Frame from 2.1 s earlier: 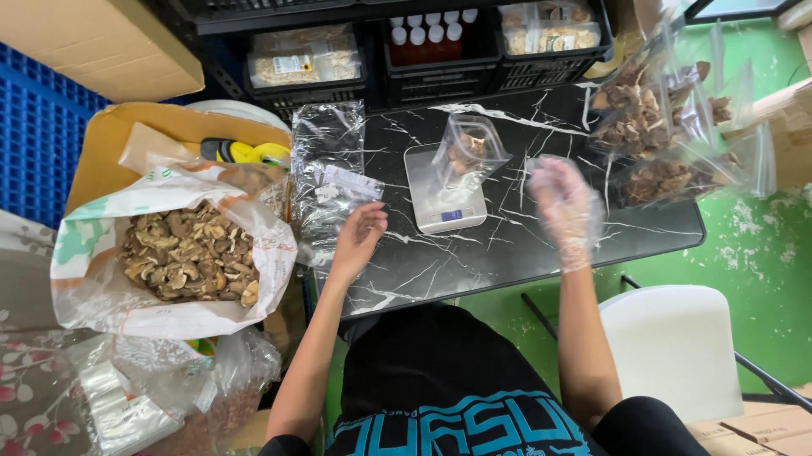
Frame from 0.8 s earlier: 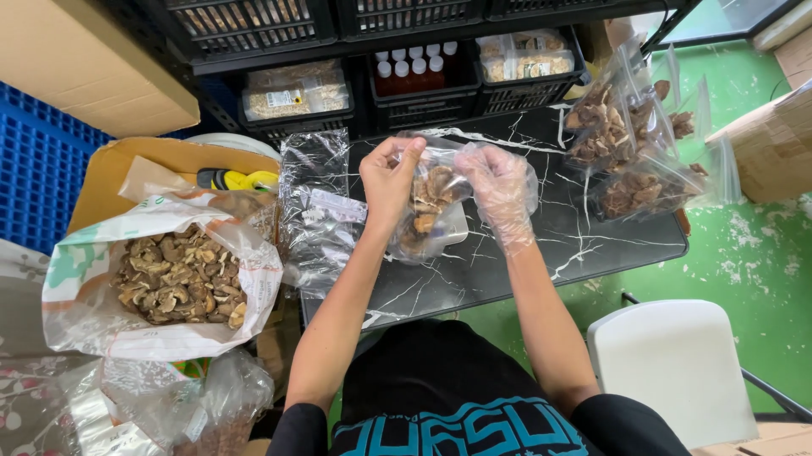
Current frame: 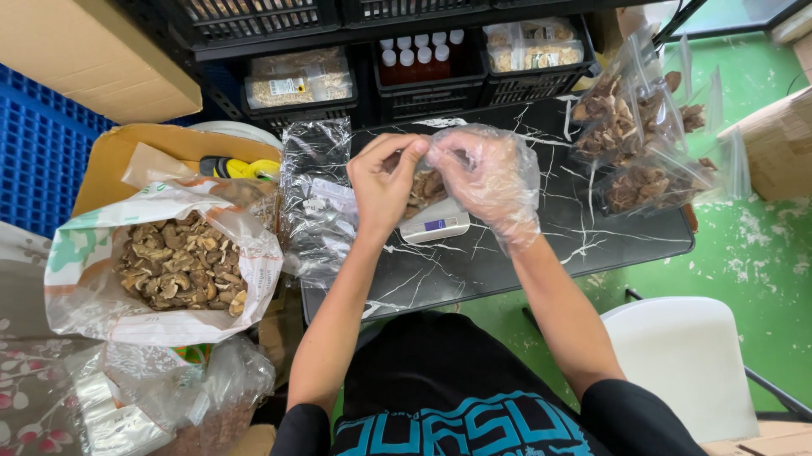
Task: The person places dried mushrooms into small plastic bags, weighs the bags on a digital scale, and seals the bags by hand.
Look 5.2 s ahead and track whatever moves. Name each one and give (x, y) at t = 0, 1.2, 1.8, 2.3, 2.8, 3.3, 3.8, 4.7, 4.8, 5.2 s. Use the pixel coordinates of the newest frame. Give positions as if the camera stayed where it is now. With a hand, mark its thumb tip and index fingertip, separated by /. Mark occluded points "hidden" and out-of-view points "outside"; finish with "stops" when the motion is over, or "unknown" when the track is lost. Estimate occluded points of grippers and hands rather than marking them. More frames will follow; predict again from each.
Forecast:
clear zip bag of dried mushrooms: (426, 187) (439, 207) (431, 232) (500, 256) (588, 204) (578, 194) stops
small clear zip bag: (329, 206) (329, 206) (329, 206) (329, 206) (330, 212) (270, 205) (371, 252) (197, 291) (192, 282) (193, 239)
left hand: (423, 140)/(426, 140) (436, 189)/(435, 188) (413, 215)/(417, 217) (446, 242)/(452, 244) (369, 244)/(329, 201) (276, 218)/(282, 214) (343, 251)/(334, 228) (291, 275)/(291, 283) (287, 272)/(290, 280) (274, 246)/(270, 267)
right hand: (427, 154)/(426, 158) (473, 205)/(478, 202) (455, 215)/(443, 210) (508, 216)/(502, 221) (651, 208)/(639, 222) (637, 220)/(658, 197) (378, 210)/(371, 219) (275, 275)/(272, 273) (273, 268)/(273, 268) (266, 231)/(264, 224)

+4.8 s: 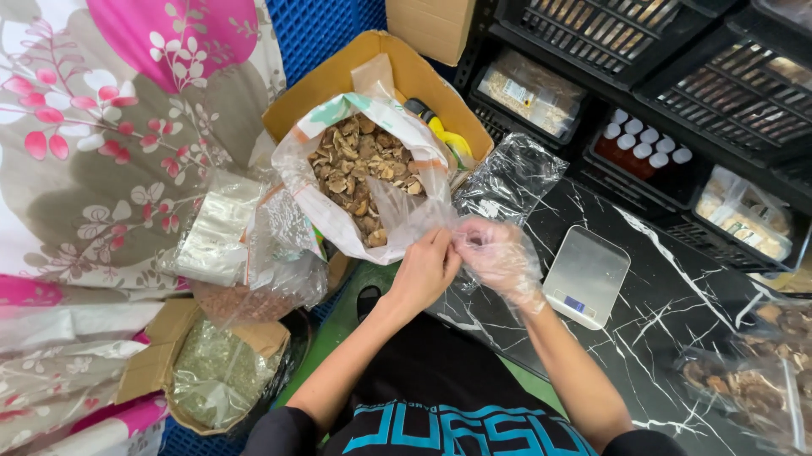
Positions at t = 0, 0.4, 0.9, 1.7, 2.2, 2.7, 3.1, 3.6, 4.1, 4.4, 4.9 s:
small clear zip bag: (412, 213) (446, 185) (340, 136) outside outside outside (221, 214) (433, 176) (456, 158) (474, 166) (469, 183)
left hand: (452, 251)/(448, 258) (464, 225)/(449, 238) (382, 186)/(370, 204) outside outside outside (185, 258)/(145, 221) (401, 155)/(399, 155) (424, 125)/(423, 124) (440, 129)/(443, 129) (434, 159)/(429, 146)
right hand: (448, 240)/(449, 240) (470, 210)/(472, 203) (382, 171)/(370, 160) outside outside outside (343, 286)/(308, 222) (484, 204)/(486, 156) (498, 188)/(514, 157) (497, 203)/(522, 177) (497, 217)/(518, 192)

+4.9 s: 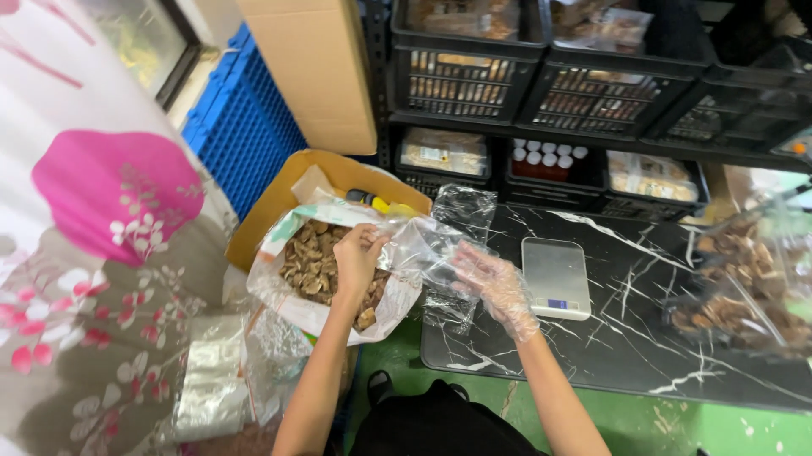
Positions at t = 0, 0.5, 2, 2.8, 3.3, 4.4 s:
small clear zip bag: (421, 250) (396, 268) (294, 328) (292, 321) (291, 299) (351, 259)
handful of dried mushrooms: hidden hidden hidden hidden (368, 258) (333, 233)
left hand: (385, 240)/(376, 231) (363, 274)/(355, 264) (305, 325)/(270, 313) (313, 313)/(263, 304) (312, 296)/(245, 289) (379, 261)/(329, 234)
right hand: (457, 269)/(464, 241) (441, 279)/(436, 246) (290, 250)/(291, 236) (316, 307)/(307, 288) (347, 254)/(351, 262) (314, 241)/(325, 223)

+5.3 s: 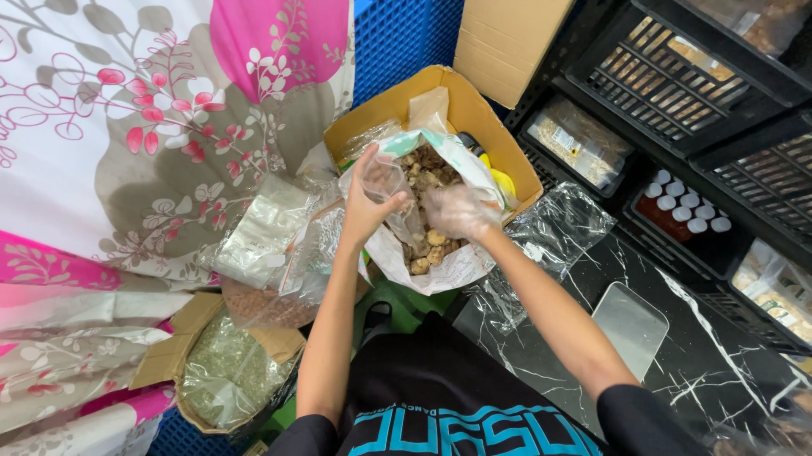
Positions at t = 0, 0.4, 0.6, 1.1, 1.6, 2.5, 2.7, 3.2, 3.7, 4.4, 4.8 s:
small clear zip bag: (391, 193) (398, 192) (402, 194) (419, 196) (392, 195) (414, 203) (427, 201) (438, 199) (611, 260) (679, 341) (669, 348)
handful of dried mushrooms: hidden (439, 202) (459, 172) (436, 174) (390, 194) hidden hidden hidden hidden hidden hidden
handful of dried mushrooms: hidden hidden hidden hidden hidden (463, 186) (425, 191) hidden hidden hidden hidden
left hand: (412, 194)/(377, 144) (424, 209)/(388, 155) (429, 211)/(388, 159) (443, 218)/(406, 156) (420, 216)/(382, 157) (439, 222)/(399, 163) (451, 220)/(415, 158) (464, 223)/(424, 154) (491, 257)/(465, 170) (503, 275)/(503, 211) (496, 277)/(499, 218)
right hand: (427, 217)/(428, 213) (436, 209)/(433, 203) (451, 180)/(447, 166) (424, 188)/(418, 167) (424, 181)/(426, 172) (438, 193)/(451, 171) (427, 189)/(426, 168) (438, 211)/(443, 185) (683, 261)/(684, 279) (723, 357)/(727, 357) (716, 366)/(741, 358)

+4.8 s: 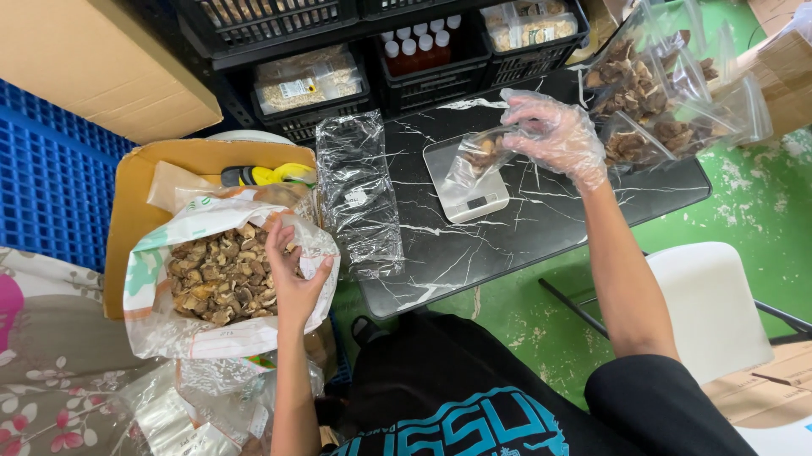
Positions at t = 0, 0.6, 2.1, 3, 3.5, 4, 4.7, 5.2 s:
small clear zip bag: (480, 156) (480, 154) (480, 154) (480, 154) (480, 154) (479, 151) (461, 160) (461, 160)
left hand: (329, 256)/(276, 220) (371, 243)/(337, 199) (224, 323)/(164, 312) (365, 252)/(353, 214) (388, 245)/(382, 210) (386, 243)/(379, 212) (369, 248)/(360, 219) (224, 311)/(201, 298)
right hand: (498, 143)/(503, 121) (532, 132)/(541, 110) (276, 260)/(283, 258) (525, 100)/(530, 83) (490, 115)/(491, 107) (530, 102)/(528, 101) (449, 118)/(446, 115) (248, 267)/(246, 267)

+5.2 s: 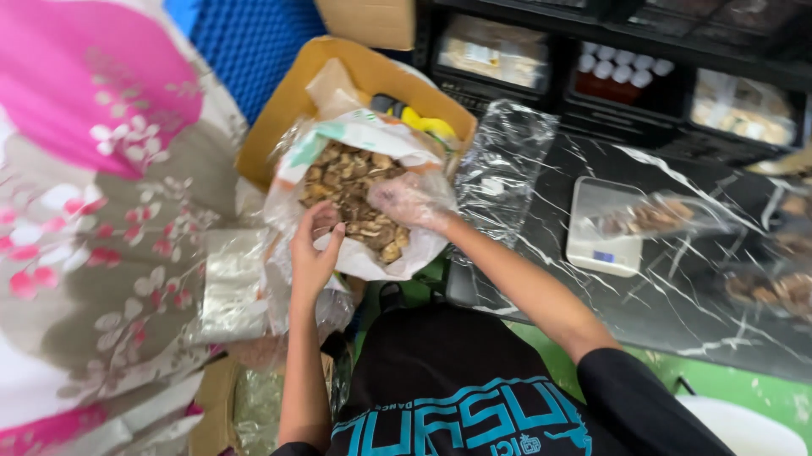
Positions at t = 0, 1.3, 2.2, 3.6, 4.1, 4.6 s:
small clear zip bag: (650, 218) (685, 213) (708, 251) (642, 312) (683, 223) (686, 208)
handful of dried mushrooms: (379, 198) (688, 196) (714, 213) hidden hidden hidden
left hand: (342, 224)/(330, 202) (674, 248)/(644, 170) (674, 237)/(698, 191) (655, 306)/(652, 286) (648, 241)/(665, 193) (652, 240)/(649, 164)
right hand: (374, 197)/(370, 195) (691, 200)/(694, 197) (739, 213)/(713, 223) (636, 276)/(630, 267) (764, 184)/(722, 169) (741, 185)/(694, 162)

